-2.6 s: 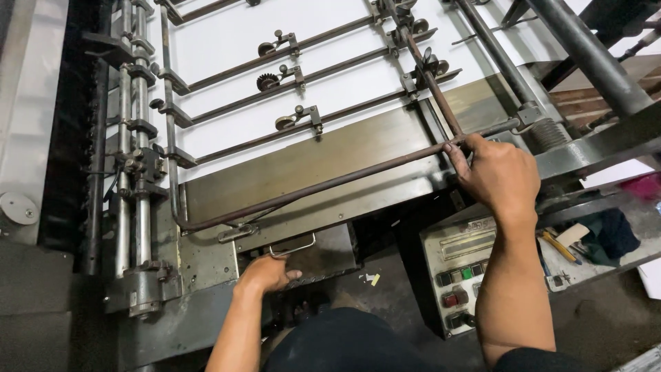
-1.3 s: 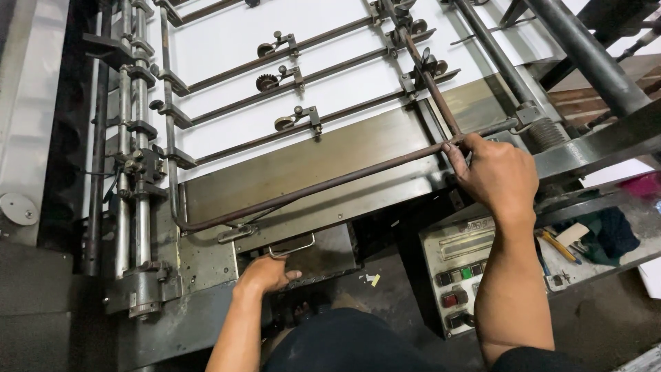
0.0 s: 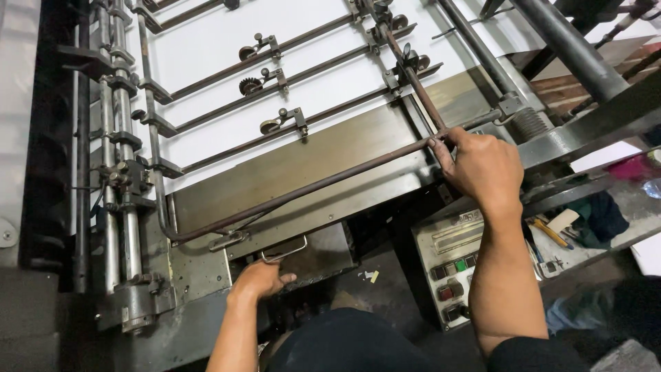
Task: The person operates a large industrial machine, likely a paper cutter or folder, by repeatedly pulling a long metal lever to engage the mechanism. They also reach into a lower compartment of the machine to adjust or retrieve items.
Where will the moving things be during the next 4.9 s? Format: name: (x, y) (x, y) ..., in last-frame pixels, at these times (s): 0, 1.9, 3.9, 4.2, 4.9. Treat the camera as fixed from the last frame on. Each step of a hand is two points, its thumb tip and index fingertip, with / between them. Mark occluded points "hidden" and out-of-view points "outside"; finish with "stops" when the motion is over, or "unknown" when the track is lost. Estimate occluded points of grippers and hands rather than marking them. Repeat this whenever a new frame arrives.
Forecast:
right hand: (433, 143)/(447, 139) (446, 151)/(456, 155) (437, 167)/(442, 169) (442, 165)/(451, 168) (430, 149)/(447, 145)

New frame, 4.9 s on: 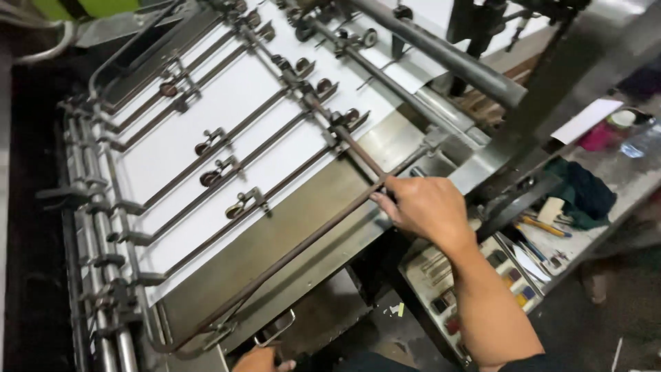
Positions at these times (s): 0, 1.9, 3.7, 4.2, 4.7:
left hand: (290, 359)/(281, 336) (295, 347)/(293, 340) (301, 347)/(294, 341) (301, 346)/(295, 341) (298, 350)/(291, 345)

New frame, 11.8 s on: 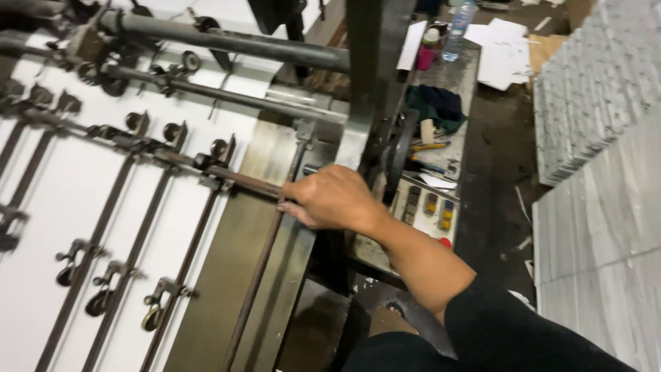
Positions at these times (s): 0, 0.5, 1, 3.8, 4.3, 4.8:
right hand: (283, 211)/(292, 199) (279, 215)/(291, 202) (272, 218)/(286, 204) unknown

